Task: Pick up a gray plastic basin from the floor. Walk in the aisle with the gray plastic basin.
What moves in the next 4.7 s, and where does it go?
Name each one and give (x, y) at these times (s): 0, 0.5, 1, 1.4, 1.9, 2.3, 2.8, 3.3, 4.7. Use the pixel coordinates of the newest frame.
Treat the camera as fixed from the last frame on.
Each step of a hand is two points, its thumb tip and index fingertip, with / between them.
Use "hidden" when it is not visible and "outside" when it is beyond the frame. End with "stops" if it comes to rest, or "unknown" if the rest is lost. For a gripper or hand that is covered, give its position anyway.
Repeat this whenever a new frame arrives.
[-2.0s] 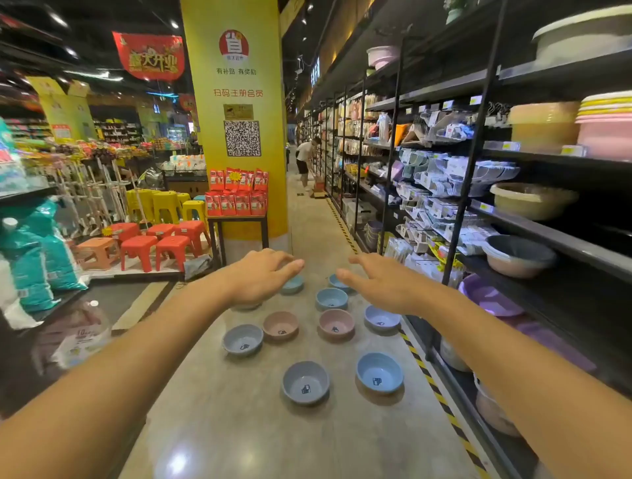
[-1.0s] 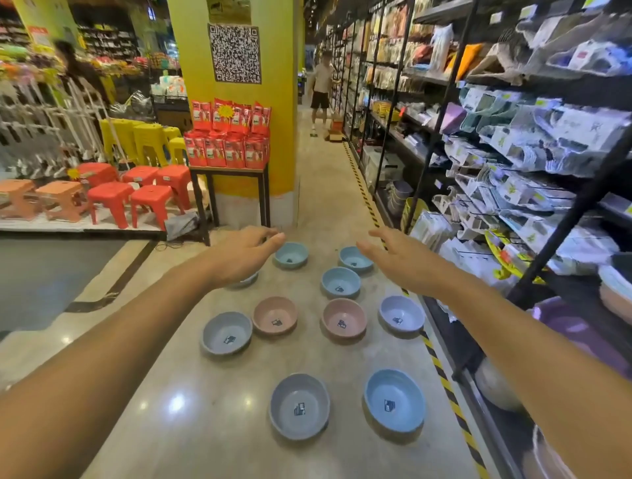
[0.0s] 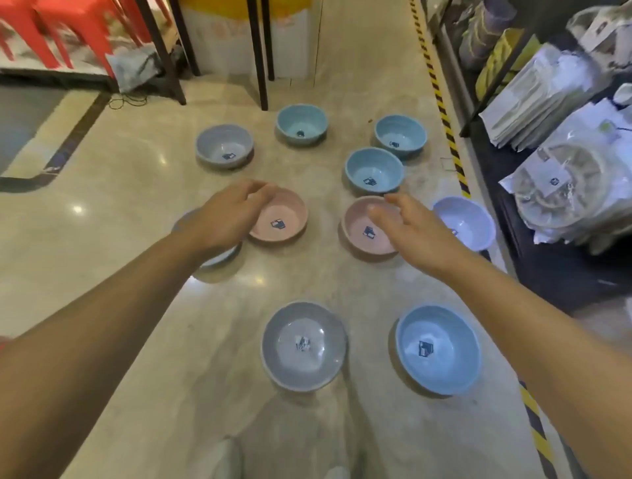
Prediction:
gray plastic basin: (303, 346) (303, 346) (301, 349) (308, 345) (327, 342) (443, 324) (602, 249) (498, 296) (435, 346)
left hand: (270, 182)/(272, 184) (280, 288)/(277, 287) (274, 325)/(272, 328) (274, 324)/(276, 319) (276, 322)/(282, 304) (364, 283)/(370, 255) (532, 178)/(557, 157) (462, 266)/(455, 256) (412, 333)/(399, 313)
right hand: (371, 203)/(381, 198) (339, 307)/(353, 302) (334, 342)/(350, 338) (344, 340)/(351, 337) (383, 346)/(387, 337) (552, 334)/(548, 319) outside (553, 286)/(559, 273) (470, 343)/(474, 335)

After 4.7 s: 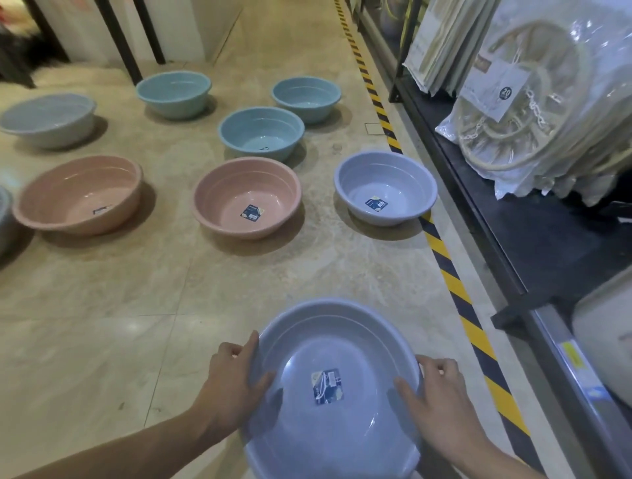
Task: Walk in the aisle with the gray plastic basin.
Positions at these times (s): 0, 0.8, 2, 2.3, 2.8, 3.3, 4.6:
gray plastic basin: (332, 393) (326, 358) hidden outside outside (243, 153) (238, 178)
left hand: (272, 369)/(255, 329) (256, 328)/(227, 285) unknown
right hand: (399, 378)/(408, 358) (390, 324)/(427, 289) unknown

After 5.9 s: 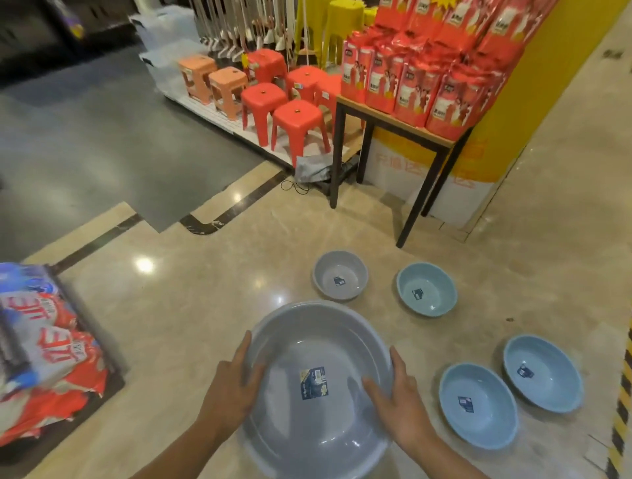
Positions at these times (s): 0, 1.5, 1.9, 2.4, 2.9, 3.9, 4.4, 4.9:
gray plastic basin: (317, 391) (270, 367) (269, 369) (269, 366) (329, 355) (344, 374) (343, 370) (342, 367)
left hand: (265, 358)/(246, 329) (246, 359)/(238, 347) (249, 362)/(237, 348) (244, 353)/(237, 338) (295, 336)/(291, 312) (323, 360)/(318, 341) unknown
right hand: (366, 374)/(395, 345) (289, 358)/(300, 342) (287, 361)/(300, 340) (291, 358)/(309, 338) (364, 360)/(395, 344) (365, 380)/(384, 370) unknown

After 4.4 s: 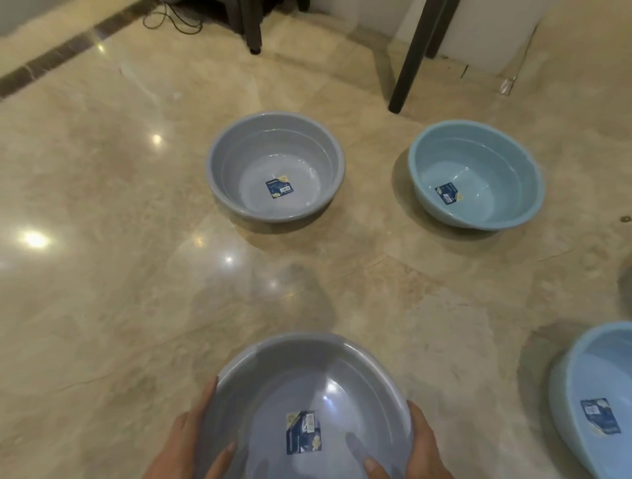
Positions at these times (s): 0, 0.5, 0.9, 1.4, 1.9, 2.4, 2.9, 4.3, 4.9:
gray plastic basin: (305, 446) (303, 420) (311, 445) hidden outside (276, 126) (274, 145) outside (538, 116)

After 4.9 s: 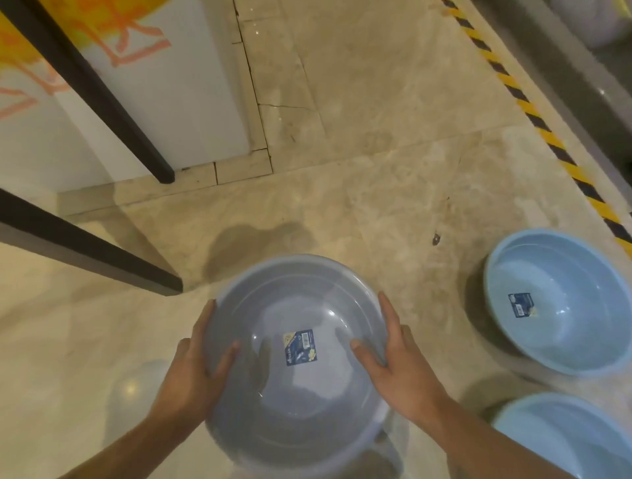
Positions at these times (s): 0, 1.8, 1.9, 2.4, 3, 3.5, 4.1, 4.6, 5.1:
gray plastic basin: (298, 363) outside outside outside (581, 303) (571, 306) outside outside hidden
left hand: (237, 343)/(209, 298) outside/(544, 291) outside outside (564, 259)/(545, 216) (558, 269)/(540, 222) outside/(627, 210) outside unknown
right hand: (354, 340)/(384, 291) outside outside outside outside outside outside outside unknown

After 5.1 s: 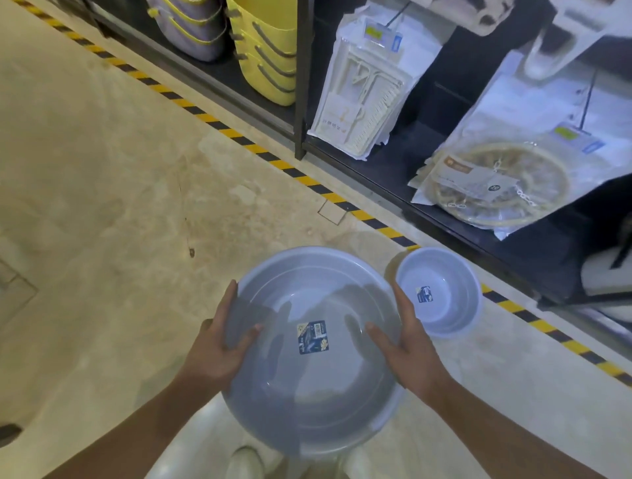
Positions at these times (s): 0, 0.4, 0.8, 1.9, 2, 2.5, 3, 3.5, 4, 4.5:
gray plastic basin: (313, 351) (310, 350) (306, 347) (319, 354) (333, 360) (513, 376) (544, 310) (462, 296) (446, 295) (447, 297)
left hand: (260, 326)/(233, 279) (275, 337)/(254, 305) (281, 336)/(260, 305) (293, 333)/(278, 305) (307, 338)/(290, 305) (457, 321)/(456, 270) unknown
right hand: (368, 323)/(395, 282) (347, 330)/(364, 302) (336, 328)/(353, 302) (353, 337)/(374, 311) (370, 343)/(391, 316) (574, 365)/(611, 340) (609, 305)/(631, 292) (496, 292)/(515, 281) (478, 292)/(499, 280) (480, 294)/(503, 282)

